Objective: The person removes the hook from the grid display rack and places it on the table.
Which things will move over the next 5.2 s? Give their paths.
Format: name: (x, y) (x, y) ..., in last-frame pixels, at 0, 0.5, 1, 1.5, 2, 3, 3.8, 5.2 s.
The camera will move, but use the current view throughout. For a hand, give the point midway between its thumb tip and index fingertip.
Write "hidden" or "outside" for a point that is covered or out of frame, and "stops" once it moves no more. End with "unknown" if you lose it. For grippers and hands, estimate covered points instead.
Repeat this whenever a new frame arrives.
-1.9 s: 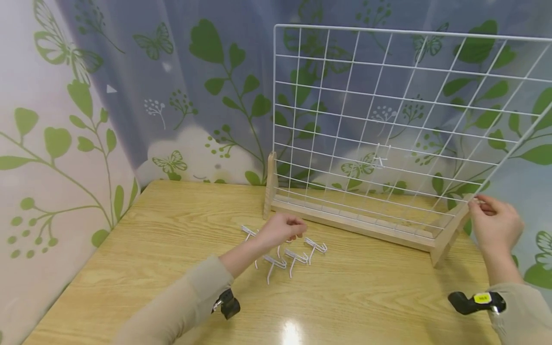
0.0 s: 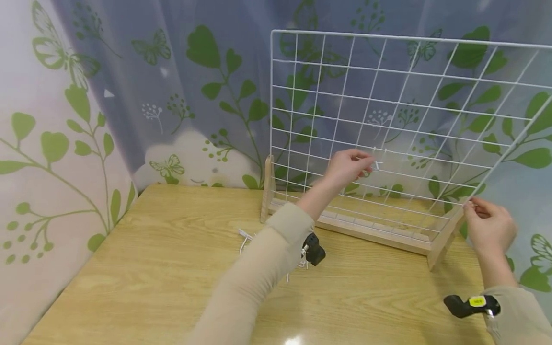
small white metal hook: (376, 161) (379, 161) (381, 161) (383, 159) (389, 157) (365, 199) (340, 237) (328, 269)
left hand: (369, 161) (377, 162) (379, 164) (380, 162) (384, 157) (360, 204) (334, 238) (324, 268)

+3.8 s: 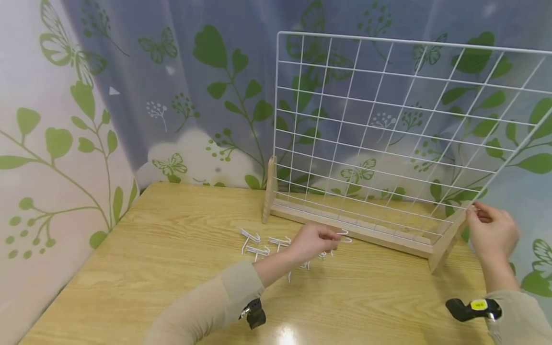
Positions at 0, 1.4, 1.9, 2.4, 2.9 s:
small white metal hook: (342, 239) (329, 271) (328, 276) stops
left hand: (336, 239) (326, 270) (324, 273) stops

